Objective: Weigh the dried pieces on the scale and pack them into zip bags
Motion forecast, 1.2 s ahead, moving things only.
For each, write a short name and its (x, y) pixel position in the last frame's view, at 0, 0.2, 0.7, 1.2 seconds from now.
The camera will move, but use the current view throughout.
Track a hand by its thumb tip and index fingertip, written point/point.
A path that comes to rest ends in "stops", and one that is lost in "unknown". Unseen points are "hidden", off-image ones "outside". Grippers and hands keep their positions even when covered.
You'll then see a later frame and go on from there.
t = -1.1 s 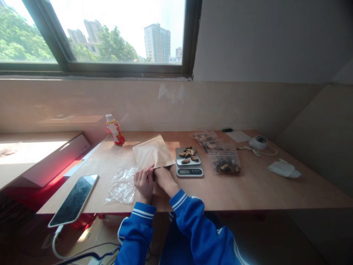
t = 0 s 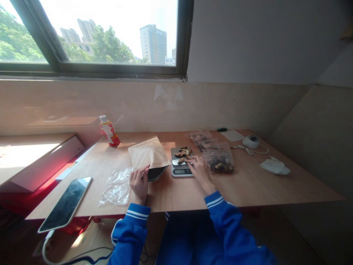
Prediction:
right hand: (189, 163)/(187, 162) (190, 164)/(186, 160) (151, 178)/(145, 177) unknown

